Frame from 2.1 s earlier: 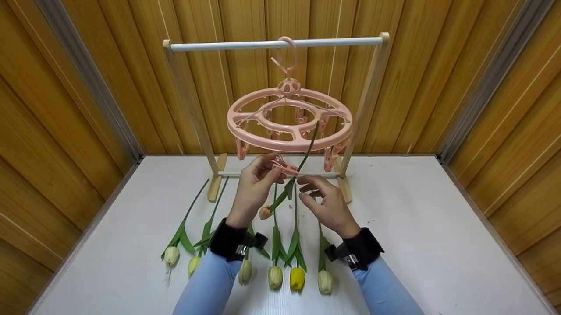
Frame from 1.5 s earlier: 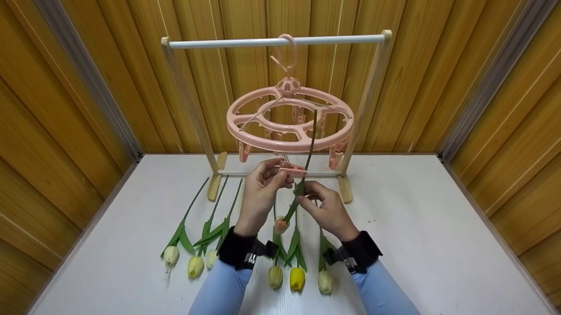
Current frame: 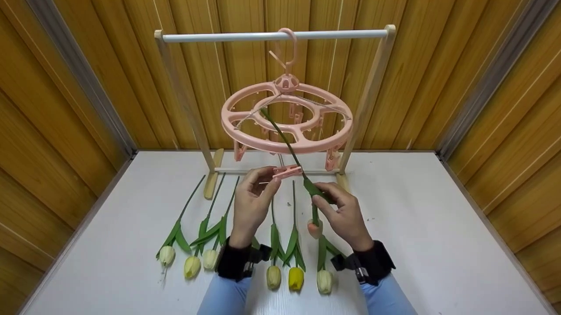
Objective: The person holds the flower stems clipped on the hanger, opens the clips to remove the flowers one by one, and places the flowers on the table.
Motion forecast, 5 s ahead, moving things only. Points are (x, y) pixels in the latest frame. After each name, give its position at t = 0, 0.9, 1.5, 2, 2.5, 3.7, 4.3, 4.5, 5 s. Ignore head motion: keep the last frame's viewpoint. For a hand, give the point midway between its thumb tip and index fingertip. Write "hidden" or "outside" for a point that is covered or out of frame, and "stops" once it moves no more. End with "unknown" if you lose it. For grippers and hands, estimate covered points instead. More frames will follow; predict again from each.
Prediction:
peach tulip with green stem: (309, 186) (311, 187) (311, 187) (311, 188) (311, 188) (313, 188) (316, 188) (316, 189) (321, 189)

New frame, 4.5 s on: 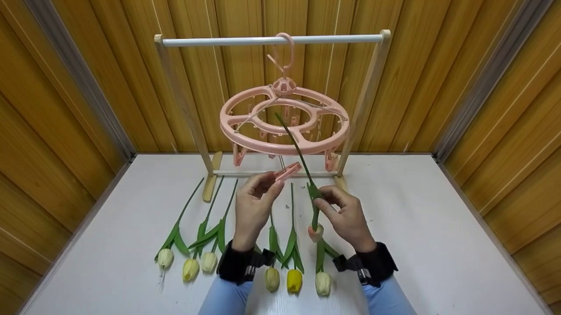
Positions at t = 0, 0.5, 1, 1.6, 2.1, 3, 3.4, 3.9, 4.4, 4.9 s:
peach tulip with green stem: (314, 191) (319, 191) (326, 190) (339, 188) (359, 187) (377, 191) (375, 198) (368, 210) (361, 218) (357, 222)
left hand: (284, 180) (275, 175) (265, 169) (265, 169) (268, 172) (269, 185) (272, 189) (278, 196) (285, 202) (290, 209)
right hand: (319, 201) (325, 200) (332, 199) (342, 197) (362, 196) (381, 201) (379, 208) (373, 219) (367, 226) (364, 229)

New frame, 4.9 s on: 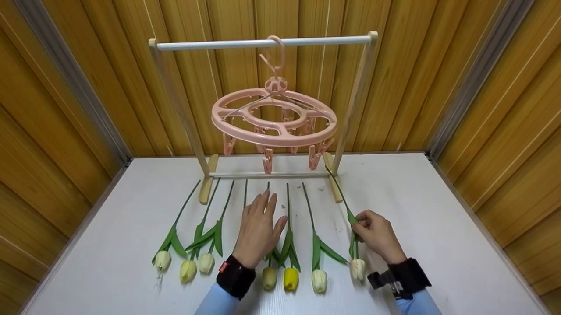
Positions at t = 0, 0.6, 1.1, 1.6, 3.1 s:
peach tulip with green stem: (352, 219) (348, 223) (345, 225) (344, 227) (348, 230)
right hand: (358, 226) (355, 230) (352, 234) (351, 234) (367, 217)

